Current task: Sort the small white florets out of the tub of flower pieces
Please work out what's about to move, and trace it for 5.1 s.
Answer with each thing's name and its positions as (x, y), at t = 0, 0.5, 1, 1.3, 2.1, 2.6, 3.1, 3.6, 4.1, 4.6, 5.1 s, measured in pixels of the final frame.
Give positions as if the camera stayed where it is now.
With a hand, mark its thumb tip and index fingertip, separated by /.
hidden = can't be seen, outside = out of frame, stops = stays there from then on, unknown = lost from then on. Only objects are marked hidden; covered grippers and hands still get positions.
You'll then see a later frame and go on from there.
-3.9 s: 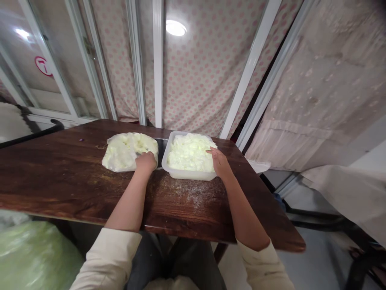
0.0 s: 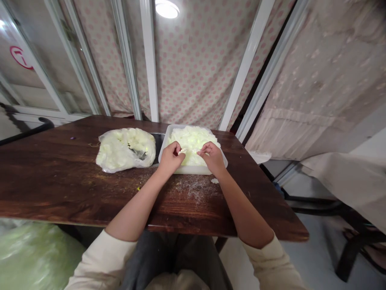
small white floret: (182, 151) (181, 146) (190, 151) (185, 152) (184, 150) (183, 153) (183, 155) (182, 155) (185, 156) (189, 156) (190, 156)
small white floret: (215, 180) (215, 180) (215, 180) (215, 180) (215, 180) (215, 180) (216, 180) (232, 143) hidden hidden hidden
left hand: (181, 155)/(177, 154) (184, 152)/(186, 143) (192, 155)/(192, 149) (190, 153)/(190, 153) (186, 151)/(187, 150) (186, 152)/(188, 152) (188, 155)/(189, 154) (187, 154)/(188, 153) (191, 156)/(194, 154) (193, 155)/(193, 158) (195, 156)/(190, 161)
right hand: (198, 152)/(203, 151) (199, 151)/(200, 147) (195, 153)/(196, 148) (199, 149)/(199, 148) (227, 154)/(230, 162) (213, 184)/(221, 182) (214, 185)/(222, 184) (231, 146)/(230, 148) (198, 153)/(197, 154) (197, 152)/(200, 160) (197, 152)/(200, 159)

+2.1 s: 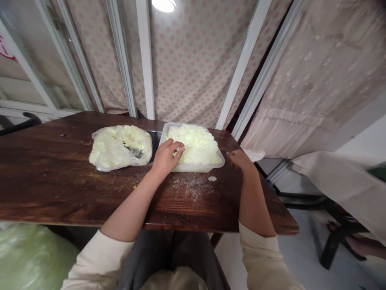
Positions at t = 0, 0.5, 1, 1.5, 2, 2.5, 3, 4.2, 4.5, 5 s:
small white floret: (181, 148) (180, 151) (180, 153) (179, 153) (183, 154) (186, 154) (188, 154) (191, 139) hidden hidden
small white floret: (212, 178) (212, 178) (213, 178) (228, 141) hidden hidden hidden hidden hidden hidden
left hand: (183, 148)/(184, 148) (184, 150)/(185, 150) (186, 152)/(186, 152) (185, 152)/(185, 151) (188, 154)/(192, 152) (191, 153)/(190, 156) (193, 154)/(187, 159) (192, 141)/(190, 147) (190, 139)/(188, 146) (187, 139)/(185, 145)
right hand: (223, 152)/(226, 160) (210, 181)/(218, 180) (211, 182)/(218, 181) (228, 144)/(227, 146) (196, 151)/(194, 152) (194, 150)/(197, 158) (194, 150)/(197, 157) (194, 138)/(194, 144) (192, 139)/(195, 145) (191, 140)/(194, 146)

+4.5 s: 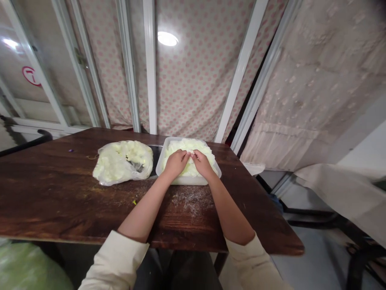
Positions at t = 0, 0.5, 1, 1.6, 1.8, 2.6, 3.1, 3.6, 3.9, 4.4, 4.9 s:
small white floret: hidden hidden hidden (186, 158) (186, 156) (176, 153) (177, 153) (178, 155) (179, 155) (178, 155) (179, 149)
left hand: (190, 154)/(188, 160) (187, 154)/(185, 159) (188, 153)/(187, 160) (193, 158)/(192, 160) (194, 156)/(193, 159) (181, 151)/(179, 156) (183, 151)/(180, 158) (184, 153)/(182, 159) (185, 154)/(183, 157) (182, 153)/(184, 155) (182, 152)/(180, 144)
right hand: (191, 154)/(195, 159) (190, 155)/(193, 161) (191, 154)/(192, 161) (197, 151)/(200, 159) (194, 153)/(198, 160) (195, 152)/(198, 158) (195, 152)/(197, 156) (192, 154)/(192, 158) (193, 153)/(193, 157) (193, 156)/(191, 158) (178, 168)/(177, 177)

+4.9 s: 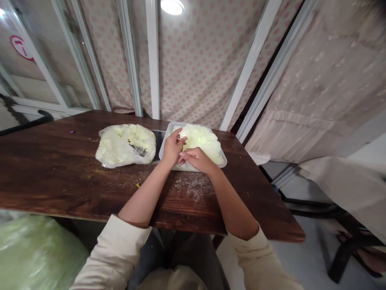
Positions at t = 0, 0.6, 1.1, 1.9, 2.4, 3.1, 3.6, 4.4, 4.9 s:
small white floret: (182, 135) (182, 134) (182, 134) (183, 135) (181, 132) (186, 135) (194, 139) (211, 159) (210, 157)
left hand: (185, 138)/(183, 129) (184, 137)/(185, 137) (185, 138)/(185, 137) (186, 138)/(185, 138) (183, 135)/(182, 133) (188, 138)/(187, 136) (195, 143)/(194, 139) (211, 165)/(207, 160) (212, 162)/(209, 158)
right hand: (181, 153)/(180, 163) (179, 165)/(179, 164) (193, 152)/(190, 146) (184, 153)/(187, 152) (194, 143)/(193, 140) (190, 144)/(190, 149) (225, 135)/(220, 138) (209, 149)/(212, 158) (210, 151)/(214, 155)

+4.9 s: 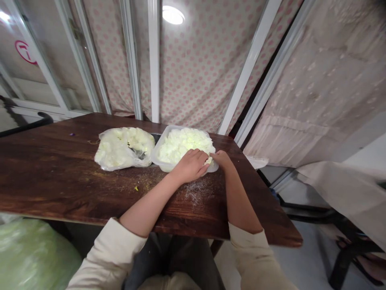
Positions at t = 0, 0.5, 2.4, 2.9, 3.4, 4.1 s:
clear plastic tub of flower pieces: (185, 148) (185, 148) (187, 165) hidden hidden (194, 151)
small white floret: (209, 160) (214, 173) (199, 189) (197, 154) (194, 149) (190, 144)
left hand: (210, 165)/(207, 162) (215, 177)/(214, 172) (198, 193)/(195, 191) (202, 158)/(196, 160) (190, 150)/(187, 149) (193, 147)/(190, 147)
right hand: (208, 154)/(213, 159) (213, 149)/(212, 156) (226, 149)/(222, 153) unknown

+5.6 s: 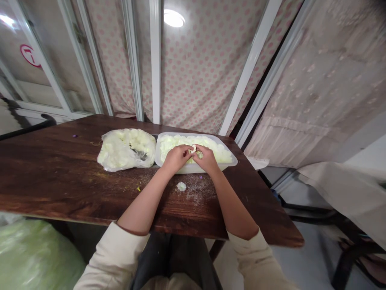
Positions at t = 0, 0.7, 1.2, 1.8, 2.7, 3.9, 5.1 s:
small white floret: (193, 149) (192, 150) (193, 149) (193, 150) (194, 150) (194, 150) (197, 170)
left hand: (192, 154)/(194, 150) (190, 153)/(193, 150) (190, 154)/(194, 151) (192, 155)/(194, 152) (191, 154)/(193, 154) (188, 153)/(191, 153) (203, 174)/(198, 172)
right hand: (194, 154)/(191, 147) (195, 154)/(191, 151) (195, 154)/(191, 149) (195, 155)/(191, 149) (194, 153)/(191, 148) (195, 153)/(188, 147) (205, 143)/(208, 145)

